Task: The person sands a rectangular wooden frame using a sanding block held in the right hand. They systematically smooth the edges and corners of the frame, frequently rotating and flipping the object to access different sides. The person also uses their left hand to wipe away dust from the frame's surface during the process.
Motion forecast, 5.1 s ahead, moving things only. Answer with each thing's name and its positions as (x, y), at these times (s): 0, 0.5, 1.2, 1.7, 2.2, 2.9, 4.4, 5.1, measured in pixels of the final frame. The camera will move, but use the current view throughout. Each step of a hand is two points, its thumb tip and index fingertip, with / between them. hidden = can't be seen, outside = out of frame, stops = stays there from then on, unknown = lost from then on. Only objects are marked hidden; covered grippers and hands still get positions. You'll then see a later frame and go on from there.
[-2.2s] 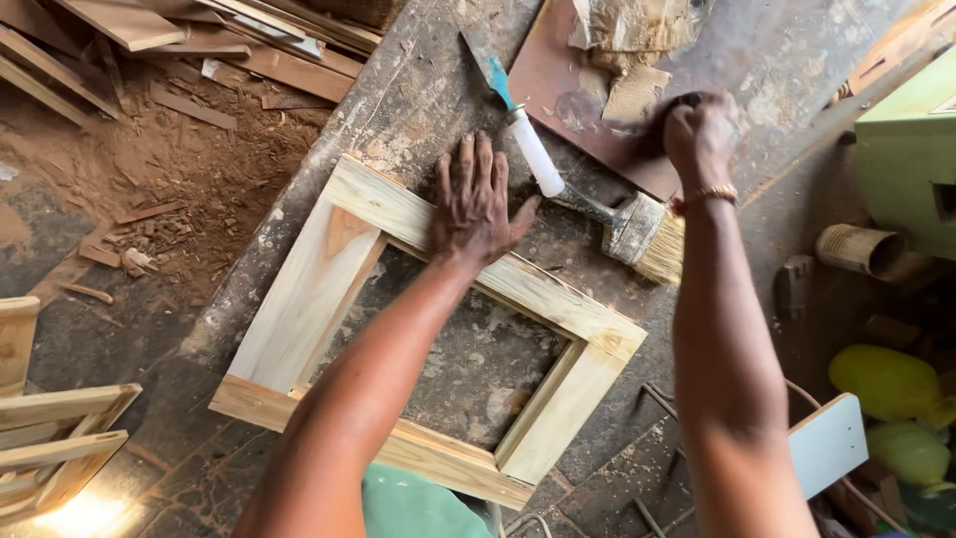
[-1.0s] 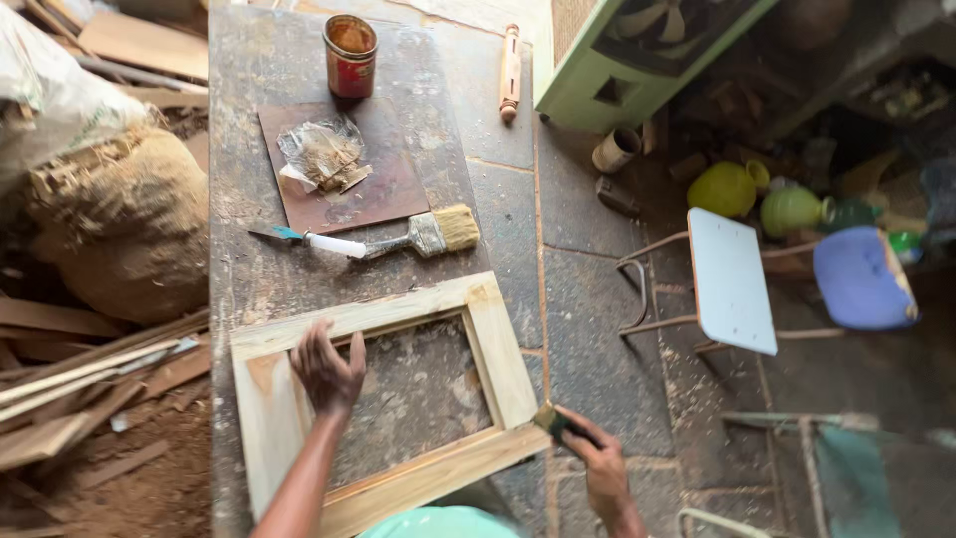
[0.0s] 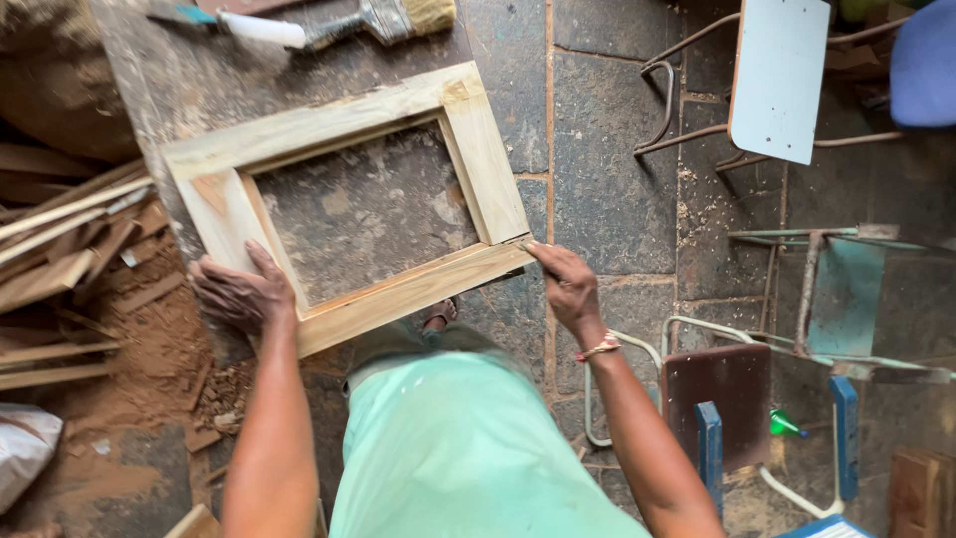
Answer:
rectangular wooden frame: (356, 206) (347, 217) (346, 211) (342, 207) (351, 211) (349, 210) (358, 212) (350, 230)
small dark flat sanding block / scraper: (532, 247) (518, 247) (521, 252) (528, 250) (516, 265) (552, 247) (538, 270) (516, 252)
left hand: (249, 237)/(191, 252) (248, 241)/(187, 260) (247, 235)/(188, 258) (246, 237)/(186, 261) (254, 241)/(196, 260) (247, 242)/(188, 261) (286, 131)/(226, 112) (292, 94)/(241, 77)
right hand: (548, 264)/(531, 244) (532, 256)/(518, 248) (533, 263)/(509, 251) (542, 259)/(524, 246) (520, 279)/(499, 267) (551, 253)/(551, 234) (547, 274)/(547, 267) (516, 275)/(514, 251)

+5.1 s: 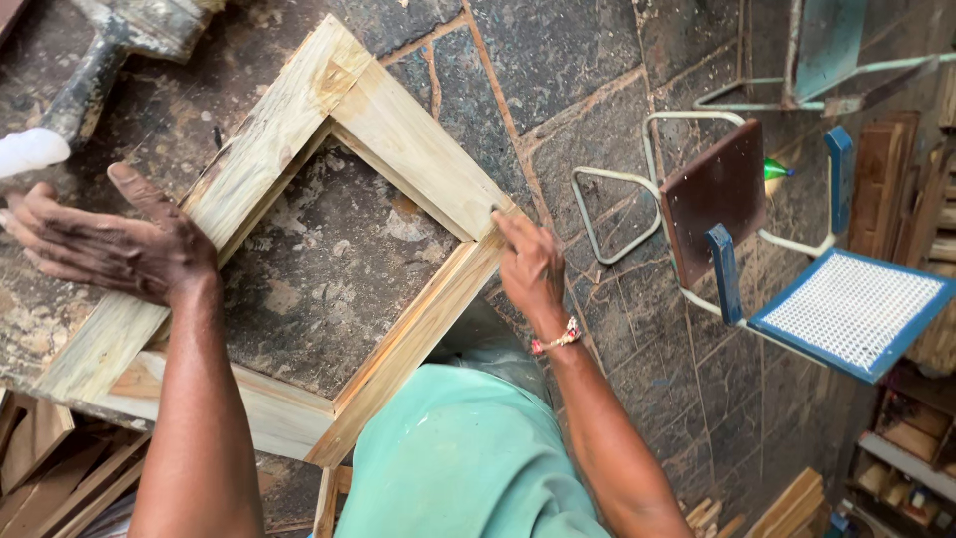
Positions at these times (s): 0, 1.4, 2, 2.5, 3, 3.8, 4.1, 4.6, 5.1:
small dark flat sanding block / scraper: (503, 221) (514, 216) (519, 226) (506, 235) (497, 218) (488, 232) (487, 233) (496, 211) (511, 228)
left hand: (115, 172)/(28, 191) (106, 171)/(32, 190) (103, 174)/(26, 196) (101, 175)/(26, 194) (100, 174)/(16, 196) (93, 171)/(23, 191) (90, 169)/outside (90, 170)/(11, 190) (93, 174)/(8, 194)
right hand: (516, 250)/(500, 219) (516, 219)/(520, 200) (525, 248)/(523, 216) (510, 255)/(502, 227) (502, 241)/(500, 212) (498, 257)/(501, 220) (502, 267)/(495, 229) (512, 238)/(483, 219) (530, 261)/(499, 242)

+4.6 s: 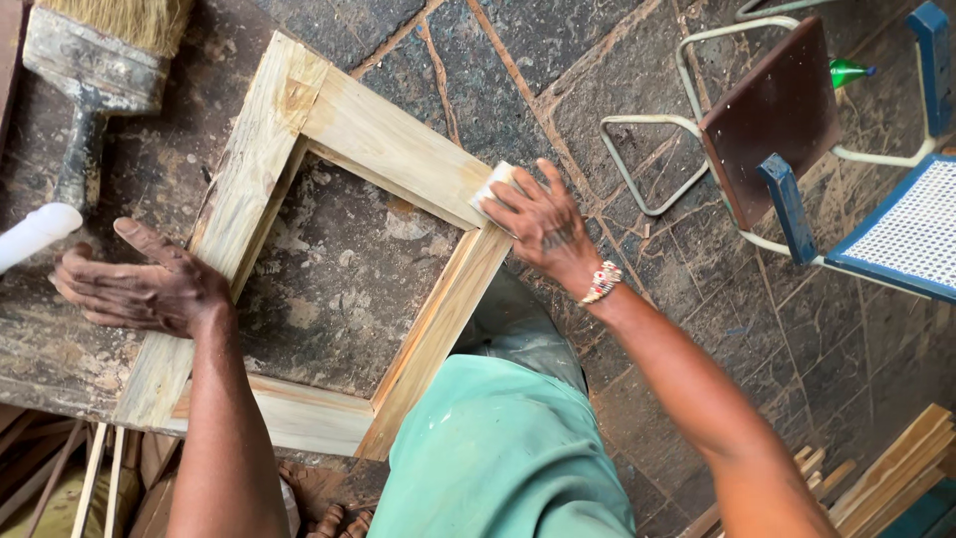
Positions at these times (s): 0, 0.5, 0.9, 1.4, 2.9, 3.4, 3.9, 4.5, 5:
rectangular wooden frame: (326, 269) (325, 271) (326, 271) (322, 270) hidden (360, 234) (318, 356) (324, 316) (306, 323)
small dark flat sanding block / scraper: (497, 190) (517, 204) (517, 201) (517, 192) (532, 182) (590, 162) (567, 196) (436, 230) (269, 192)
right hand: (519, 215)/(484, 201) (543, 235)/(507, 221) (550, 228)/(508, 214) (530, 219)/(518, 190) (560, 177)/(529, 189) (595, 171)/(575, 165) (578, 193)/(551, 173) (447, 232)/(414, 203) (301, 204)/(245, 206)

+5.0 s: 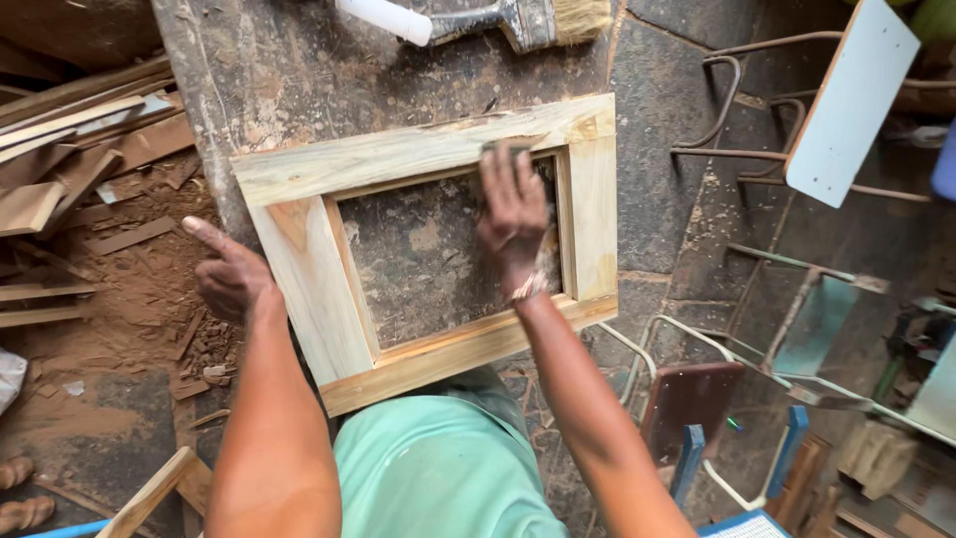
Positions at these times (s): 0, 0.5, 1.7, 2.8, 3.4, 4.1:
small dark flat sanding block / scraper: (506, 157) (509, 154) (306, 181) (316, 220) (377, 168) (398, 219)
left hand: (189, 222)/(242, 267) (196, 228)/(255, 275) (221, 218)/(274, 251) (222, 219)/(274, 251) (221, 219)/(276, 252) (214, 220)/(271, 258)
right hand: (507, 182)/(488, 149) (506, 166)/(487, 167) (319, 225)/(287, 192) (345, 240)/(305, 209) (385, 183)/(350, 149) (398, 224)/(381, 196)

